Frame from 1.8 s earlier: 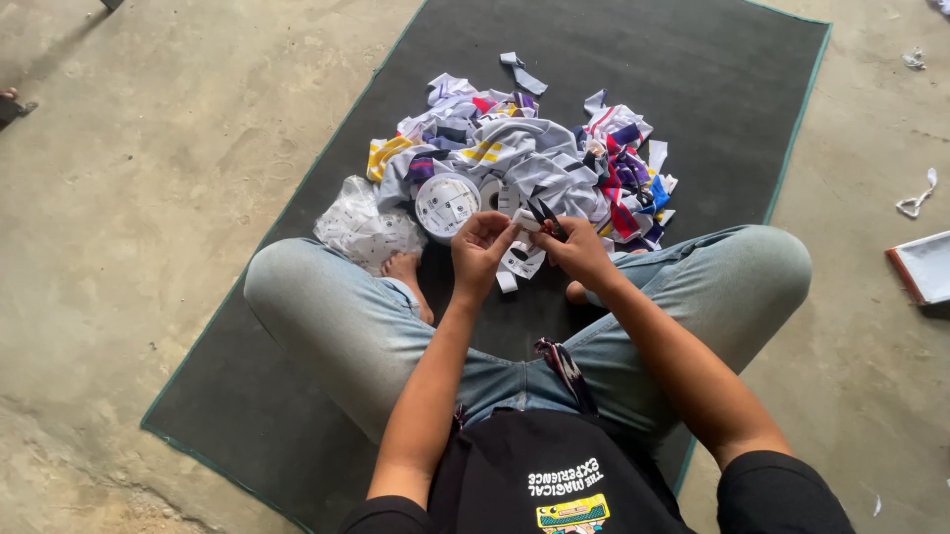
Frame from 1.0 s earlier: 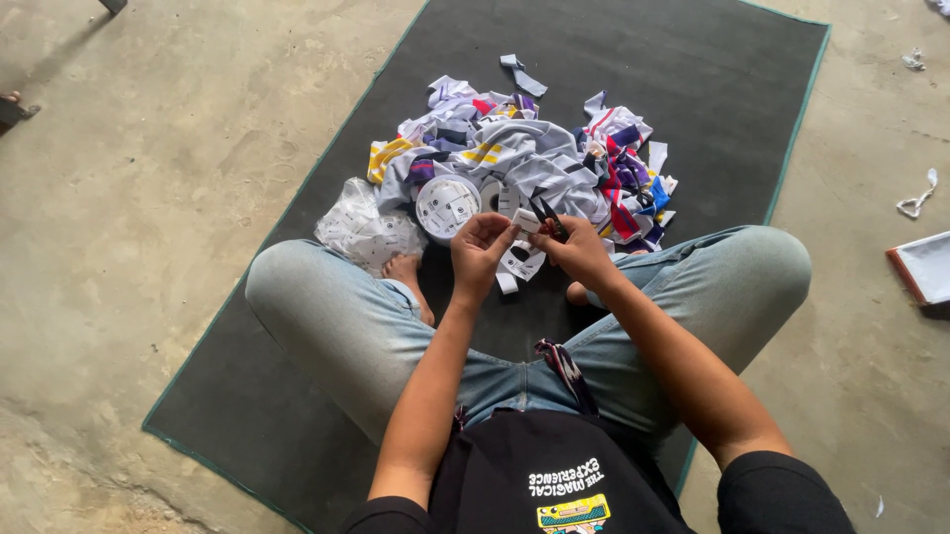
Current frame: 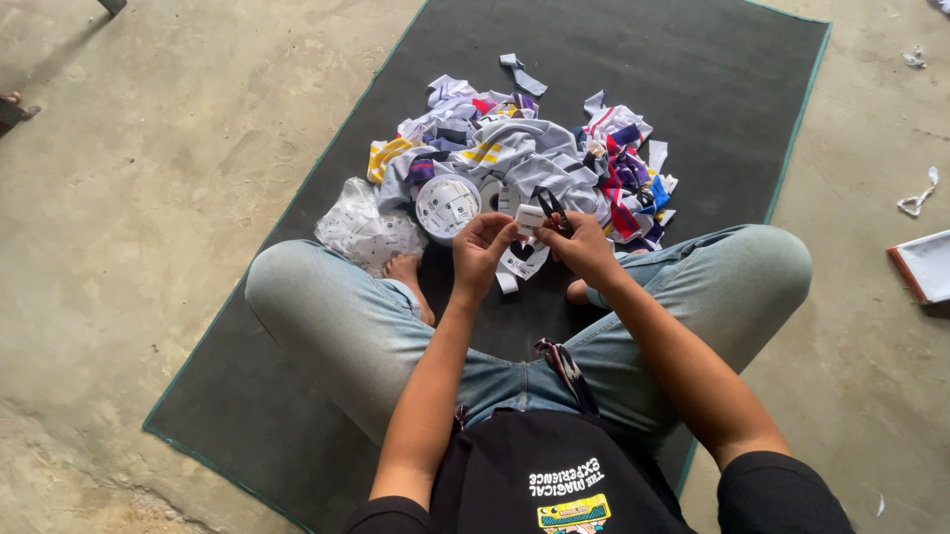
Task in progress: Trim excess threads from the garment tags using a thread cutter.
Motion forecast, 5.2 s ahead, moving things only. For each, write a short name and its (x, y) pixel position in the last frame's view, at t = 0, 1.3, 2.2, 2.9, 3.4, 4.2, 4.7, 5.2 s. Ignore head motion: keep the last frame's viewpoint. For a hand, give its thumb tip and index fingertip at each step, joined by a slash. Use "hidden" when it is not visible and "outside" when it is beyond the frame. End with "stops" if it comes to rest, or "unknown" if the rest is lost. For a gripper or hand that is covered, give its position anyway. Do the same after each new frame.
black thread snips: (554, 212) (558, 211) (556, 220) (542, 232) (542, 225) (541, 224) (530, 224) (536, 235)
white garment tag: (530, 217) (531, 226) (524, 241) (521, 241) (524, 238) (524, 241) (514, 237) (514, 250)
left hand: (518, 226)/(513, 218) (531, 244)/(526, 219) (516, 242)/(512, 225) (528, 239)/(525, 230) (522, 231)/(521, 236) (520, 231)/(525, 234) (505, 225)/(513, 226) (503, 219)/(518, 231)
right hand: (534, 232)/(540, 238) (528, 229)/(535, 230) (535, 242)/(539, 239) (529, 248)/(534, 246) (534, 244)/(536, 242) (528, 243)/(531, 245) (523, 237)/(529, 240) (528, 250)/(537, 257)

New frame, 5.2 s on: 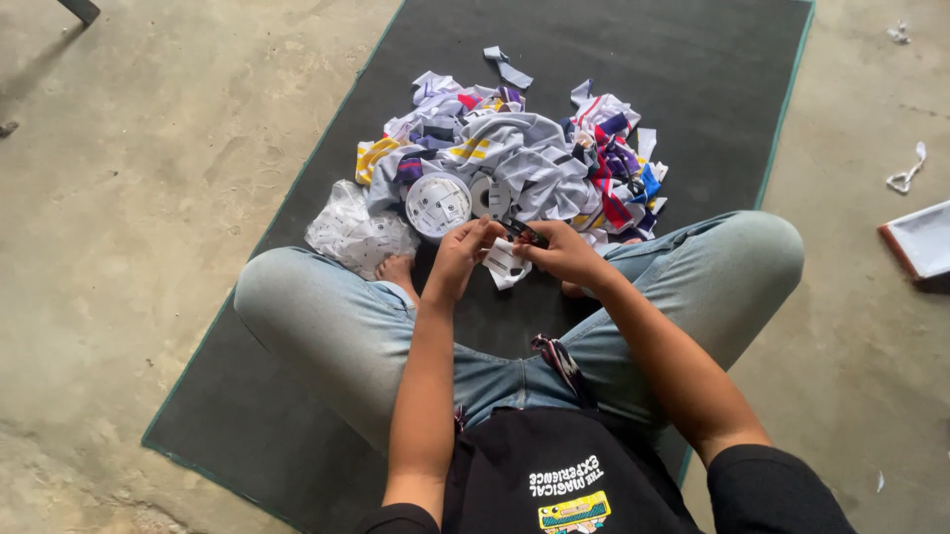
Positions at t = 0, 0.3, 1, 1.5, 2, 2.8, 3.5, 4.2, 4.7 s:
black thread snips: (522, 231) (524, 234) (527, 224) (532, 232) (546, 214) (558, 202) (556, 201) (554, 208) (561, 207)
long white printed label strip: (505, 267) (512, 274) (507, 261) (512, 268) (512, 266) (514, 259) (513, 258) (512, 255) (523, 229)
white garment tag: (502, 248) (512, 257) (510, 233) (519, 246) (513, 239) (501, 229) (436, 225) hidden hidden
left hand: (489, 217)/(505, 229) (522, 249)/(521, 238) (508, 229)/(505, 213) (518, 246)/(520, 237) (507, 243)/(509, 232) (487, 226)/(492, 226) (434, 225)/(435, 230) (484, 254)/(468, 253) (536, 233)/(531, 229)
right hand: (516, 247)/(525, 253) (521, 253)/(527, 258) (515, 247)/(530, 253) (526, 256)/(534, 259) (524, 227)/(531, 244) (532, 212)/(540, 228) (529, 210)/(536, 227) (525, 223)/(532, 225) (533, 223)/(532, 214)

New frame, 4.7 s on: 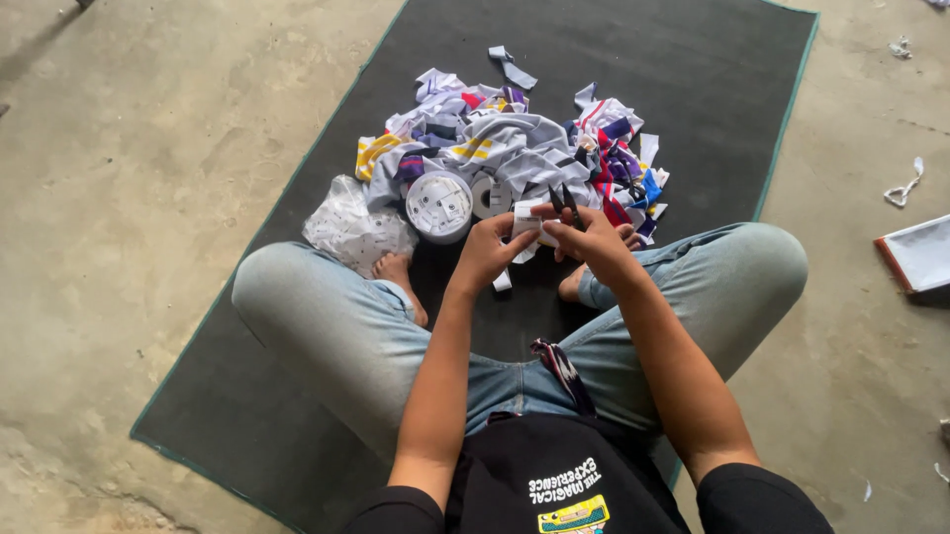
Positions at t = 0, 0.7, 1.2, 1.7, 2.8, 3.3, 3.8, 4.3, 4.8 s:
black thread snips: (567, 209) (578, 191) (553, 202) (556, 199) (548, 171) (554, 118) (539, 135) (554, 125) (559, 147)
long white printed label strip: (527, 230) (536, 234) (517, 244) (526, 246) (499, 220) (506, 188) (510, 200) (499, 205) (500, 205)
left hand: (540, 234)/(534, 230) (547, 271)/(539, 270) (525, 226)/(519, 239) (538, 238)/(529, 250) (529, 159)/(511, 171) (524, 140)/(515, 100) (519, 177)/(499, 124) (502, 155)/(506, 136) (506, 164)/(511, 144)
right hand: (539, 224)/(537, 215) (554, 208)/(546, 196) (525, 215)/(525, 217) (524, 211)/(525, 205) (527, 190)/(538, 191) (518, 142)/(538, 148) (512, 159)/(526, 159) (549, 141)/(534, 126) (546, 153)/(535, 135)

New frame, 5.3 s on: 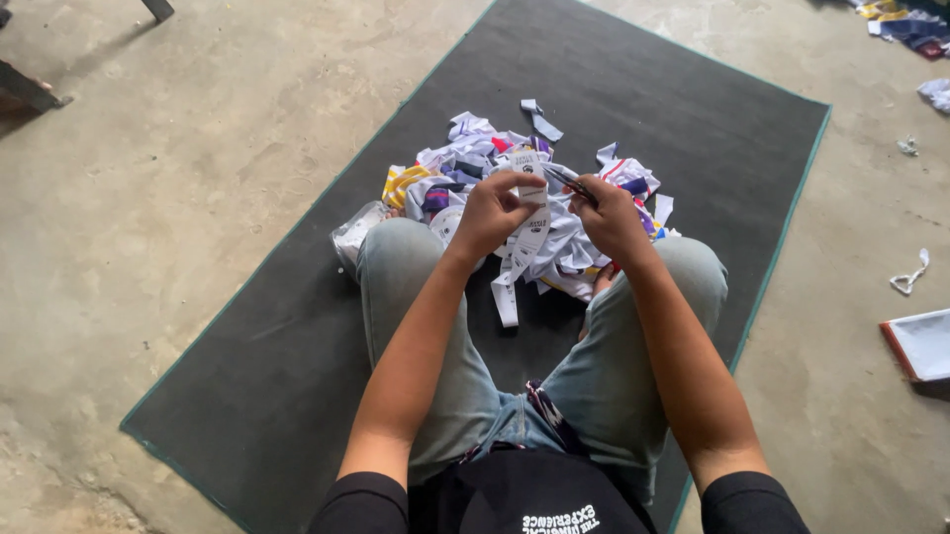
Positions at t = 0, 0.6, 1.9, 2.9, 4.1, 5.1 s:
black thread snips: (576, 187) (583, 195) (589, 195) (598, 183) (569, 216) (567, 218)
long white printed label strip: (528, 231) (533, 230) (541, 244) (537, 234) (533, 253) (534, 255)
left hand: (538, 205)/(548, 179) (541, 215)/(547, 163) (552, 230)/(555, 172) (547, 222)/(542, 161) (544, 240)/(564, 192) (544, 244)/(563, 194)
right hand: (575, 198)/(564, 192) (574, 196)/(574, 197) (554, 205)/(557, 200) (571, 188)/(571, 194) (573, 219)/(575, 220) (567, 222)/(571, 221)

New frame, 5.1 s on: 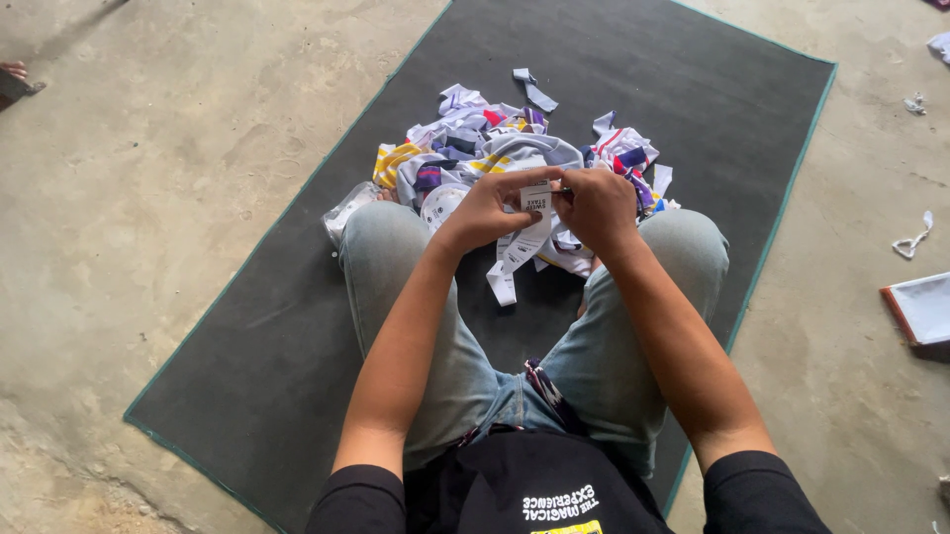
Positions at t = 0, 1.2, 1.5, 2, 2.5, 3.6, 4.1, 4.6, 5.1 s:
black thread snips: (561, 191) (560, 192) (559, 191) (558, 192) (557, 192) (560, 192) (560, 194) (559, 194) (578, 174)

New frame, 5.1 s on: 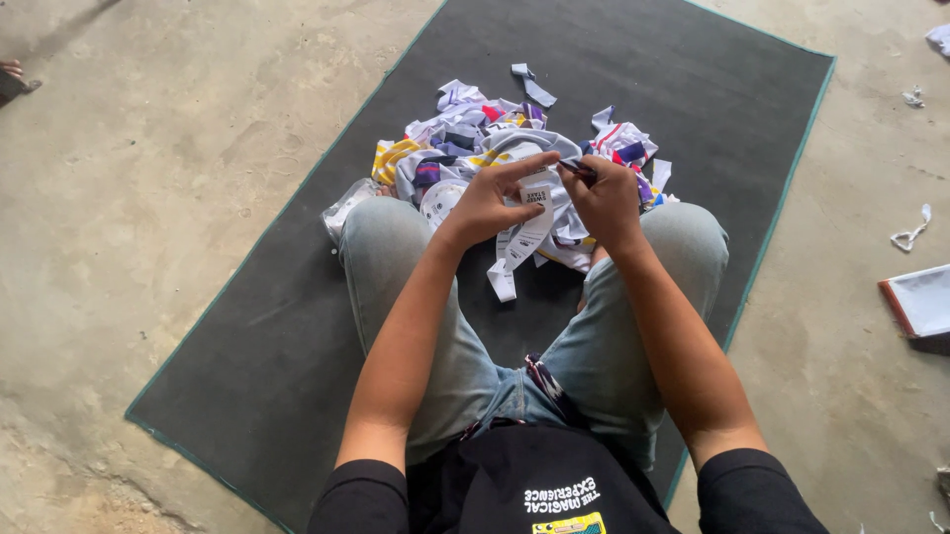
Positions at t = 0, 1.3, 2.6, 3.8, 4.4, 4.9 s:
black thread snips: (576, 169) (583, 159) (572, 173) (596, 154) (596, 162) (586, 164)
long white printed label strip: (531, 230) (535, 229) (528, 247) (538, 228) (518, 238) (483, 225)
white garment tag: hidden (515, 150) (531, 177) (510, 147) (432, 226) hidden
left hand: (544, 210)/(555, 146) (522, 166)/(502, 102) (528, 193)/(544, 158) (508, 142)/(513, 148) (430, 237)/(434, 237) (380, 177)/(376, 168)
right hand: (562, 172)/(575, 189) (555, 177)/(556, 172) (541, 196)/(545, 188) (566, 171)/(565, 165) (565, 177)/(562, 174) (544, 182)/(537, 174)

